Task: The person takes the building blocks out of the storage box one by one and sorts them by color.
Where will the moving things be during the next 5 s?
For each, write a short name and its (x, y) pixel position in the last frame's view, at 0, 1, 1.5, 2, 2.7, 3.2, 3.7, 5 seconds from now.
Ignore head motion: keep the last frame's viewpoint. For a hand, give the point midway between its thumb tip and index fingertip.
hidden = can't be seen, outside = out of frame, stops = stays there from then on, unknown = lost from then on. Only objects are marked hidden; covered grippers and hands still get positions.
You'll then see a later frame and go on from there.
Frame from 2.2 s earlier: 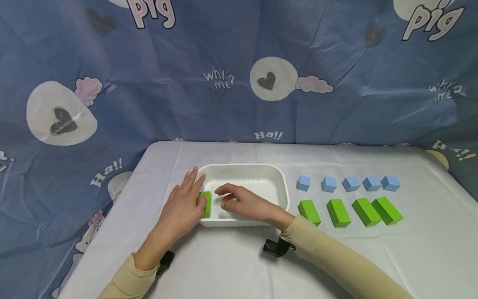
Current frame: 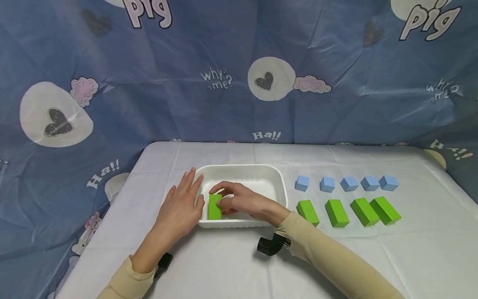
green rectangular block: (214, 207) (239, 194) (259, 186) (284, 181) (322, 172) (351, 172) (379, 173) (409, 205)
right hand: (209, 199) (235, 184) (255, 177) (280, 170) (319, 163) (347, 164) (376, 166) (399, 193)

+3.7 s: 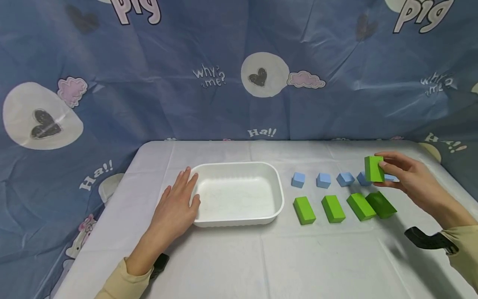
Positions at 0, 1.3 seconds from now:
green rectangular block: (374, 169) (404, 200)
right hand: (371, 162) (395, 187)

